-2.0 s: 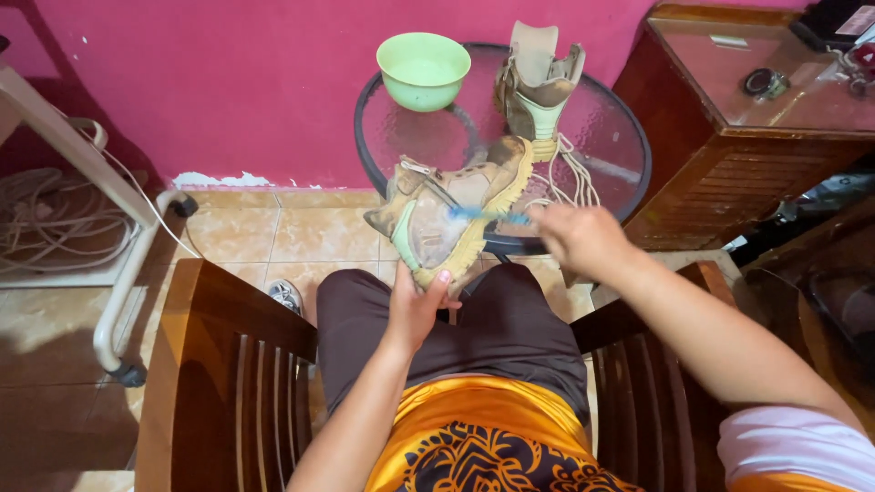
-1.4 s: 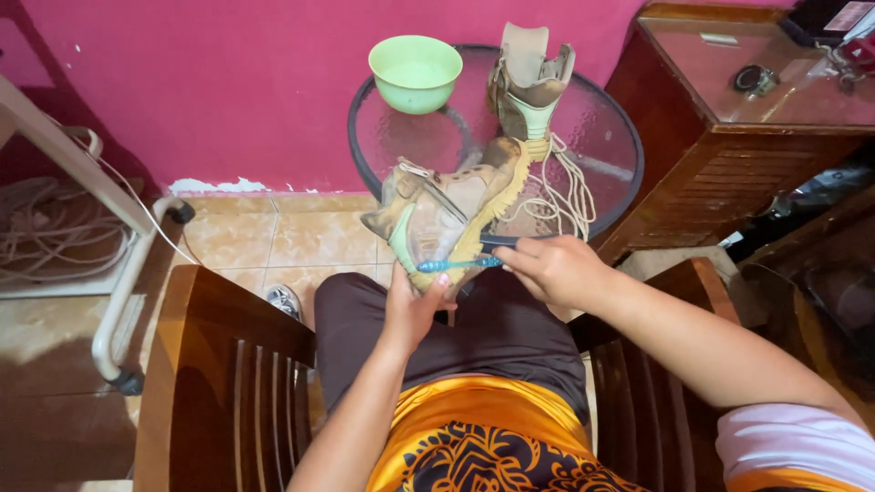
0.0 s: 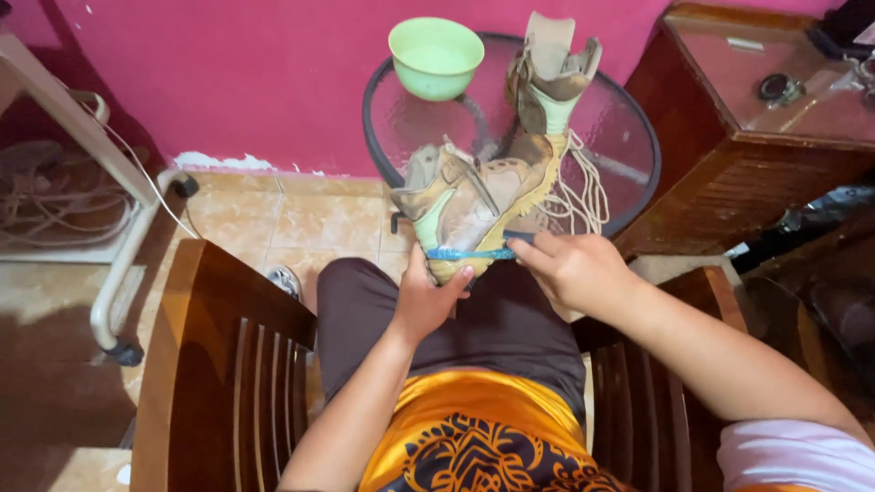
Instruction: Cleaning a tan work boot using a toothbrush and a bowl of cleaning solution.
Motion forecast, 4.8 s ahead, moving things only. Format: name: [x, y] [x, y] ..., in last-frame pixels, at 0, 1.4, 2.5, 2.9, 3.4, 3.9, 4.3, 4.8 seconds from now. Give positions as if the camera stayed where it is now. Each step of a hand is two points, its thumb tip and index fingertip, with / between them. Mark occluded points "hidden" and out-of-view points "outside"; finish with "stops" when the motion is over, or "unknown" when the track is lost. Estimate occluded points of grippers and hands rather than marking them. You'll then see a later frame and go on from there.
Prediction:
blue toothbrush: [473, 254] [514, 229] [505, 236] [507, 229] [513, 223] [479, 260] [478, 262] [502, 219]
right hand: [529, 263]/[514, 247] [569, 224]/[560, 216] [537, 228]/[530, 219] [542, 221]/[537, 213] [549, 221]/[547, 211] [515, 249]/[515, 241] [512, 252]/[511, 242] [540, 214]/[541, 203]

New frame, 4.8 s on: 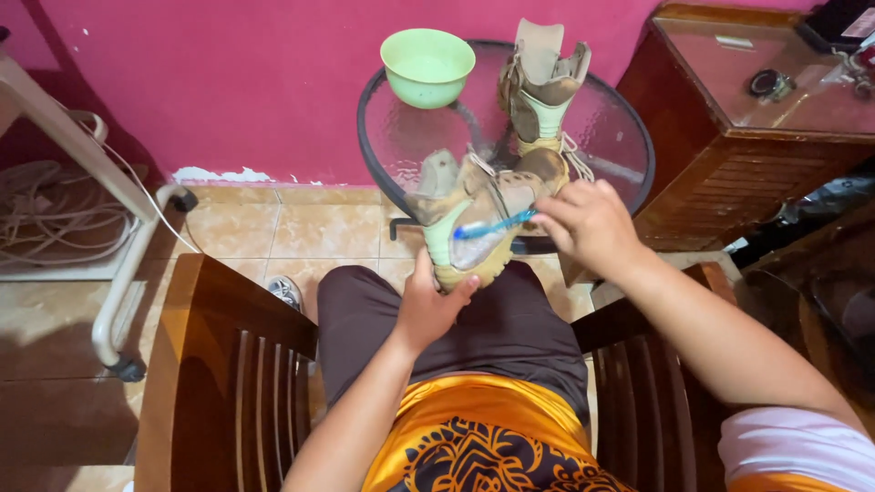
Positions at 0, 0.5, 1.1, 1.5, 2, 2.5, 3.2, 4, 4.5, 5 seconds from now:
blue toothbrush: [499, 225] [496, 228] [474, 254] [475, 246] [500, 212] [508, 200] [506, 198] [502, 215] [482, 241] [512, 208]
left hand: [476, 281]/[445, 251] [473, 273]/[444, 246] [474, 281]/[443, 251] [475, 281]/[444, 250] [474, 282]/[442, 247] [471, 273]/[439, 238] [471, 276]/[442, 241] [473, 279]/[441, 245] [468, 274]/[436, 238] [455, 272]/[429, 240]
right hand: [536, 220]/[537, 208] [532, 227]/[537, 220] [510, 245]/[514, 235] [513, 240]/[519, 233] [535, 211]/[541, 202] [542, 207]/[548, 201] [543, 206]/[550, 198] [541, 217]/[546, 214] [522, 242]/[527, 238] [546, 216]/[553, 211]

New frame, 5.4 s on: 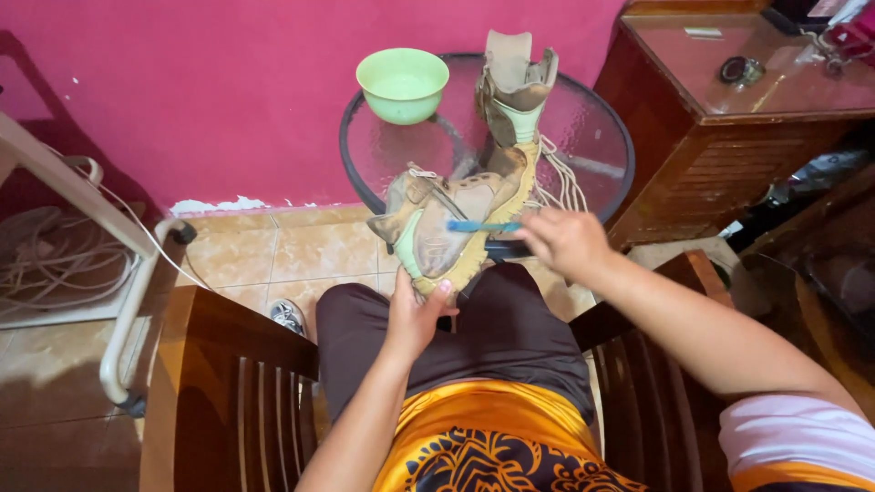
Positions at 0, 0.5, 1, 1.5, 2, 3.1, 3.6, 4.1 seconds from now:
blue toothbrush: [488, 227] [461, 273] [470, 264] [489, 246] [494, 233] [480, 234] [472, 234] [471, 254]
left hand: [444, 282]/[416, 254] [449, 285]/[417, 255] [450, 286]/[419, 259] [461, 289]/[422, 253] [458, 285]/[422, 250] [461, 289]/[421, 255] [462, 283]/[424, 252] [463, 290]/[427, 257]
right hand: [516, 233]/[520, 225] [497, 266]/[496, 255] [511, 256]/[512, 246] [524, 241]/[523, 228] [534, 235]/[536, 224] [515, 232]/[520, 225] [509, 235]/[520, 229] [507, 249]/[516, 239]

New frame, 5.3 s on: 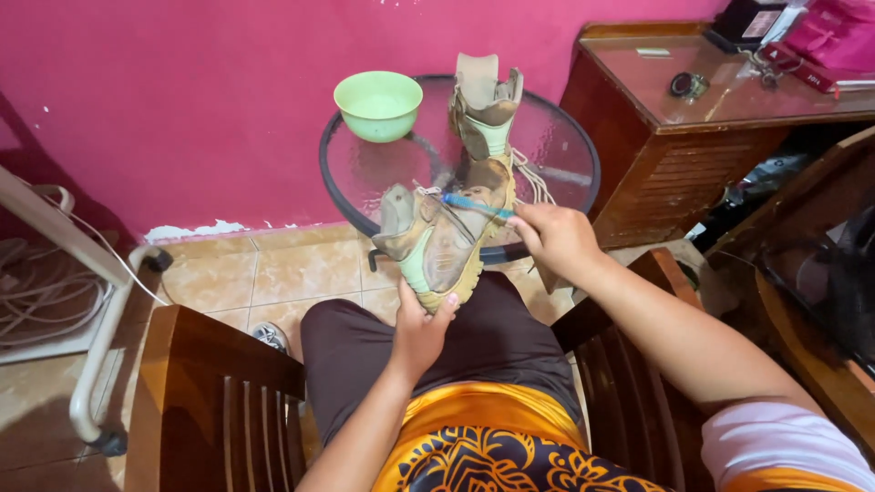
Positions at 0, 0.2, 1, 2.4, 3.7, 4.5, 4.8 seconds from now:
blue toothbrush: [481, 208] [467, 243] [465, 226] [457, 253] [452, 265] [478, 254] [456, 278]
right hand: [512, 224]/[515, 218] [502, 251]/[502, 244] [497, 242]/[499, 240] [487, 263]/[496, 259] [486, 269]/[488, 260] [510, 252]/[511, 243] [492, 277]/[489, 270]

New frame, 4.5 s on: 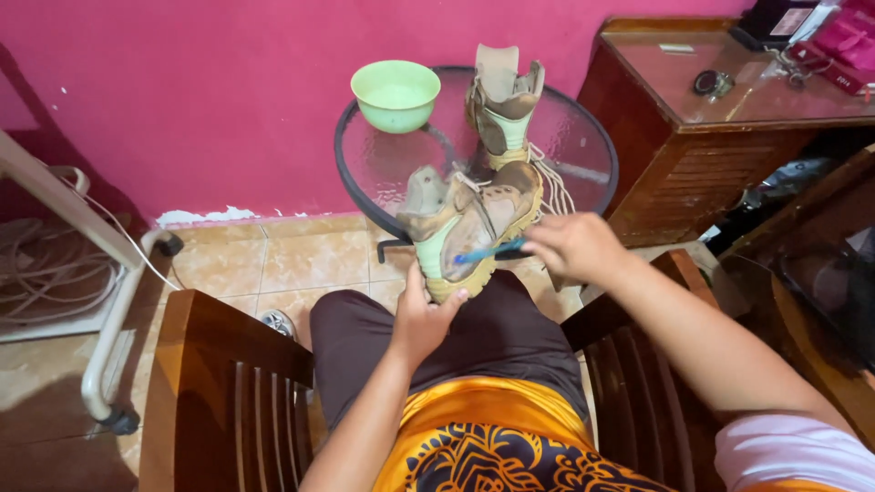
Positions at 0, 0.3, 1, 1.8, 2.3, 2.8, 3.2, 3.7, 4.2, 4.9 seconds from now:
blue toothbrush: [492, 250] [469, 274] [474, 270] [469, 263] [457, 283] [478, 263] [473, 263] [496, 234] [474, 259] [482, 238]
right hand: [526, 249]/[527, 240] [506, 274]/[503, 266] [504, 266]/[499, 255] [501, 264]/[509, 254] [493, 278]/[491, 262] [509, 252]/[513, 244] [503, 253]/[506, 244] [527, 235]/[530, 227] [508, 257]/[506, 245] [516, 240]/[515, 231]

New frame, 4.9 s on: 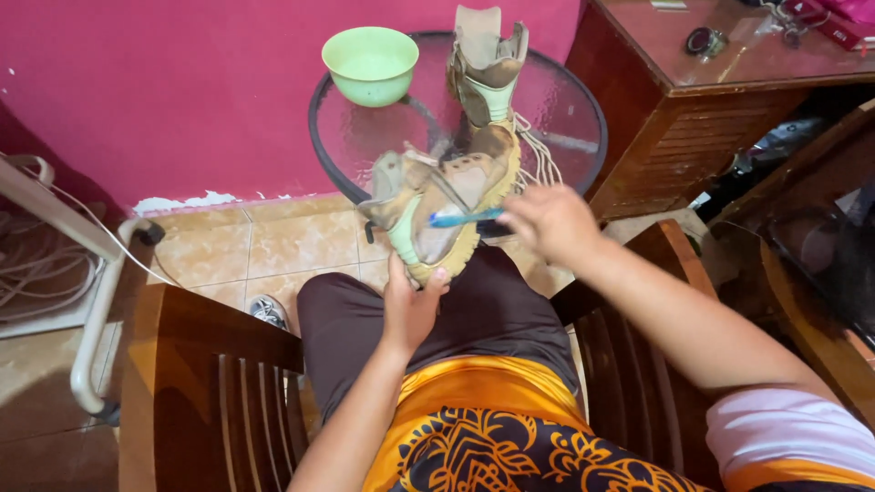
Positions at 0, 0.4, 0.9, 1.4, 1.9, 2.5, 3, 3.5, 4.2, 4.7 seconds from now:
blue toothbrush: [468, 217] [475, 210] [455, 256] [471, 242] [480, 212] [438, 269] [462, 217] [481, 200] [487, 184] [474, 211]
right hand: [503, 218]/[501, 208] [508, 214]/[508, 205] [491, 251]/[492, 242] [502, 230]/[503, 226] [511, 213]/[511, 204] [473, 260]/[478, 250] [497, 215]/[498, 208] [512, 210]/[514, 202] [521, 197]/[521, 188] [507, 219]/[511, 211]

